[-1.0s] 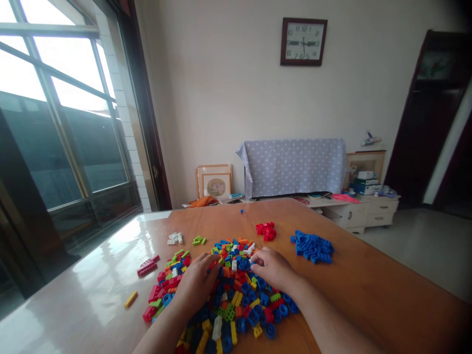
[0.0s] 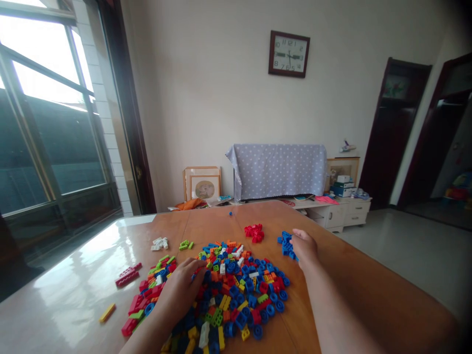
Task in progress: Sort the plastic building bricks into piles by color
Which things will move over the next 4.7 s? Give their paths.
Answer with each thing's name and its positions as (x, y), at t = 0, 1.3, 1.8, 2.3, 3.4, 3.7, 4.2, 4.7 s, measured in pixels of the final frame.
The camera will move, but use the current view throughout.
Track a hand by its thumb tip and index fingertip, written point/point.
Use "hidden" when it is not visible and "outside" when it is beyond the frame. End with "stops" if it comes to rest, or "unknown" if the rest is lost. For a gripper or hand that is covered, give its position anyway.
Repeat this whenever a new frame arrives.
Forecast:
small blue brick: hidden (260, 242) (290, 237) hidden hidden hidden hidden hidden

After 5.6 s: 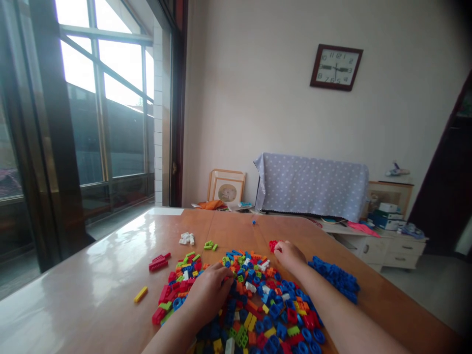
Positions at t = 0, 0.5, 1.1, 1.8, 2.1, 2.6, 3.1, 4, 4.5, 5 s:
left hand: (231, 279)/(234, 284) (232, 279)/(234, 287) (232, 278)/(234, 286) (233, 276)/(235, 281) (234, 278)/(235, 281) (236, 299)/(241, 289) (232, 283)/(237, 281) (218, 261)/(221, 258) (200, 270)/(205, 268) (187, 269)/(192, 269)
right hand: (278, 253)/(278, 257) (276, 248)/(273, 251) (272, 248)/(271, 246) (269, 262)/(266, 263) (269, 267)/(264, 264) (259, 288)/(261, 289) (262, 295)/(259, 286) (264, 286)/(260, 286) stops

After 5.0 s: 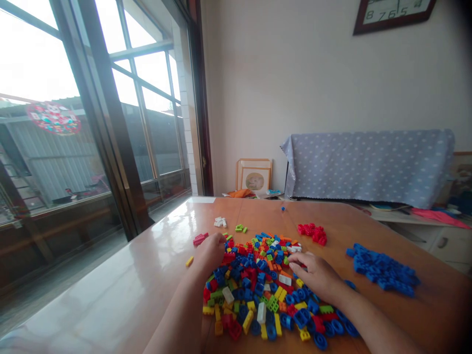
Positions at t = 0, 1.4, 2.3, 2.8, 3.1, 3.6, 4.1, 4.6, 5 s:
small red brick: hidden hidden (307, 245) (324, 248) (323, 246) (323, 241) hidden hidden hidden
left hand: (221, 244)/(225, 245) (240, 250)/(245, 245) (265, 257)/(268, 245) (261, 250)/(263, 243) (259, 247)/(261, 241) (256, 245)/(257, 238) (239, 238)/(242, 236) (247, 265)/(249, 262) (241, 257)/(246, 252)
right hand: (293, 265)/(288, 266) (293, 262)/(287, 261) (308, 247)/(307, 248) (332, 249)/(329, 244) unknown

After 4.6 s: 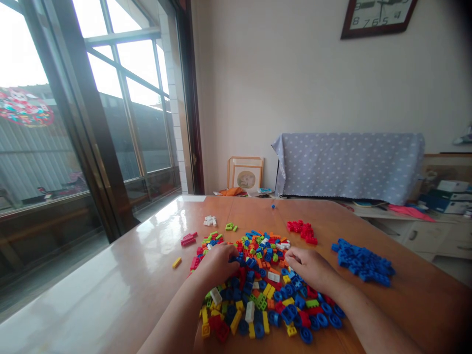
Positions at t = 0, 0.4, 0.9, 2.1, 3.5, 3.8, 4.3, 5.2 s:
left hand: (236, 265)/(238, 261) (230, 257)/(236, 251) (237, 255)/(241, 250) (255, 255)/(255, 242) (247, 259)/(251, 253) (250, 269)/(256, 259) (244, 263)/(246, 262) (245, 260)/(248, 261)
right hand: (289, 257)/(292, 266) (288, 258)/(290, 267) (287, 258)/(288, 265) (349, 246)/(349, 252) (290, 263)/(284, 258) (290, 256)/(282, 252) (278, 265)/(270, 264) (279, 260)/(281, 268)

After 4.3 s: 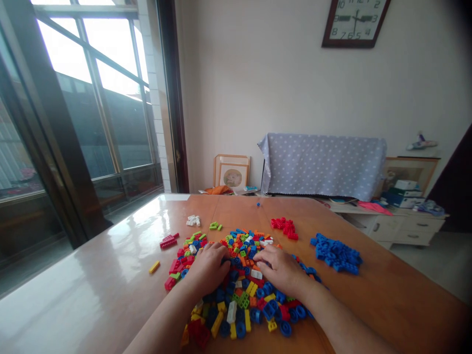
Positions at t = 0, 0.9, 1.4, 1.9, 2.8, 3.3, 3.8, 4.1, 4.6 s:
long red brick: hidden hidden hidden hidden (243, 266) (198, 230) (173, 243) (171, 242) (174, 239)
left hand: (227, 263)/(229, 263) (228, 260)/(231, 261) (224, 252)/(231, 249) (230, 255)/(235, 256) (241, 275)/(246, 271) (196, 236)/(197, 236) (174, 244)/(174, 247) (173, 245)/(171, 242) (175, 245)/(175, 240)
right hand: (261, 263)/(254, 263) (262, 258)/(264, 266) (270, 262)/(269, 267) (262, 278)/(260, 282) (254, 269)/(252, 274) (261, 259)/(259, 265) (262, 258)/(262, 267) stops

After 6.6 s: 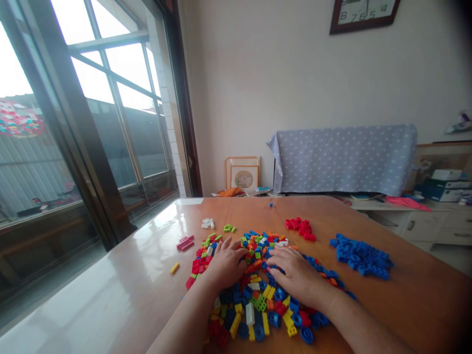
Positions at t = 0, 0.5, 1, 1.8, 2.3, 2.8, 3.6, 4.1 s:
long red brick: hidden hidden hidden (234, 242) (218, 231) (188, 242) (189, 242) (185, 247)
left hand: (243, 263)/(251, 256) (245, 266)/(250, 261) (242, 265)/(247, 264) (236, 239)/(235, 234) (216, 229)/(214, 236) (190, 244)/(185, 238) (191, 242)/(188, 239) (213, 238)/(213, 239)

